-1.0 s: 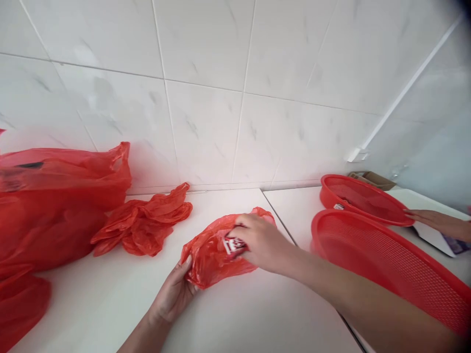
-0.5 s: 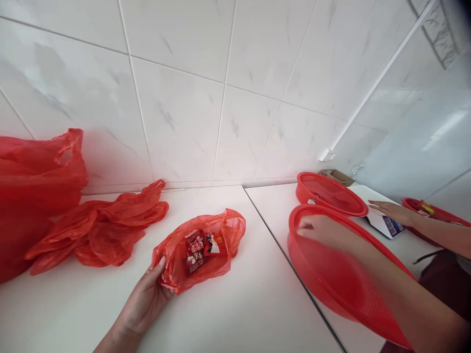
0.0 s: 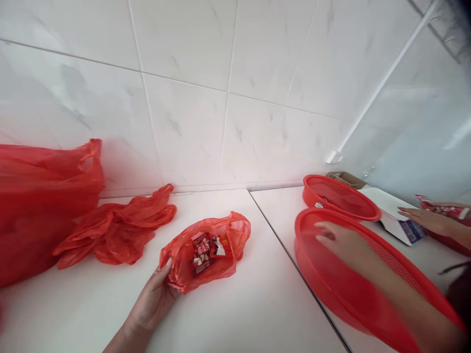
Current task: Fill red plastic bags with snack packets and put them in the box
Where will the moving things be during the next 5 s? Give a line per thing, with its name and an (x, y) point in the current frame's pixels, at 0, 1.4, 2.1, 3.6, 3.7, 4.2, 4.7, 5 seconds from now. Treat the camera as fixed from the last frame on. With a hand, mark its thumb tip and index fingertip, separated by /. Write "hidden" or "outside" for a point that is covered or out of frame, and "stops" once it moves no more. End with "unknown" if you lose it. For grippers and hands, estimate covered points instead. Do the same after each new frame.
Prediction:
red plastic bag: (206, 253) (200, 267) (212, 263) (200, 272) (140, 292) outside outside outside
left hand: (177, 260)/(180, 246) (196, 223)/(201, 211) (195, 230)/(195, 236) (176, 276)/(197, 249) (109, 298)/(149, 261) outside (110, 230)/(103, 213) (106, 198)/(111, 202)
right hand: (316, 234)/(313, 229) (200, 224)/(200, 239) (211, 232)/(206, 228) unknown

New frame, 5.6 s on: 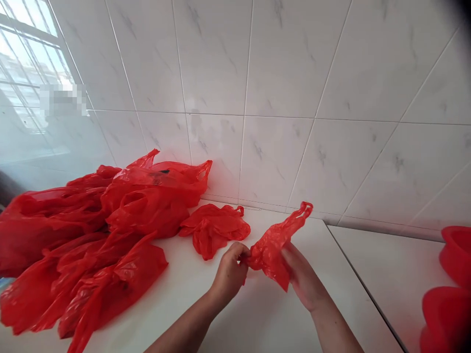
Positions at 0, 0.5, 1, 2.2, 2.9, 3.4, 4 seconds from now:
red plastic bag: (276, 247) (268, 270) (255, 253) (251, 256) (253, 262) (251, 272) hidden
left hand: (247, 265)/(249, 261) (269, 268)/(262, 262) (211, 234)/(217, 232) (233, 264)/(230, 270) (249, 276)/(242, 282) (247, 260)/(243, 257) unknown
right hand: (281, 246)/(271, 246) (264, 265)/(267, 265) (293, 253)/(296, 252) (295, 242)/(298, 248) (262, 254)/(260, 267) (256, 271)/(251, 271) unknown

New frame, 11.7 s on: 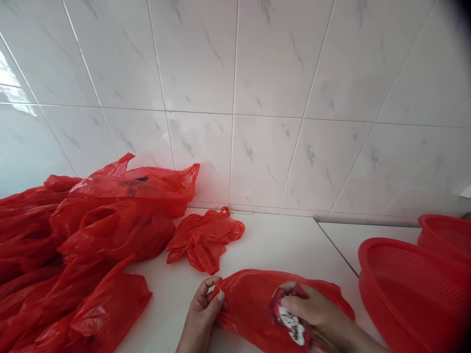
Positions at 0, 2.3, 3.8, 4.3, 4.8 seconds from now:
red plastic bag: (261, 306) (282, 300) (304, 265) (271, 281) (296, 282)
red and white snack packets: (291, 319) (264, 288) hidden hidden hidden
left hand: (225, 289)/(222, 281) (228, 294)/(224, 281) (218, 221)/(199, 204) (270, 243)/(275, 239) (308, 280)/(303, 254)
right hand: (282, 297)/(284, 299) (357, 309)/(360, 299) (369, 217)/(368, 219) unknown

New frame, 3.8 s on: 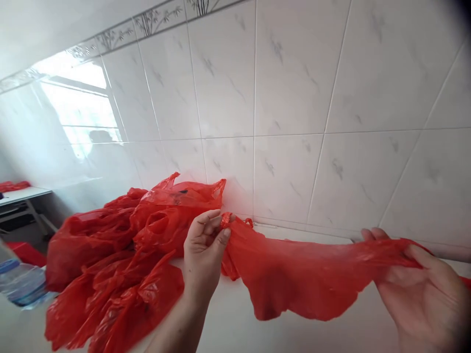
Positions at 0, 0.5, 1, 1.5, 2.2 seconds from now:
red plastic bag: (305, 277) (275, 285) (303, 294) (298, 298) (302, 294)
left hand: (231, 228)/(219, 215) (277, 253)/(280, 249) (313, 293)/(309, 267) (276, 243)/(284, 250) (285, 262)/(281, 263)

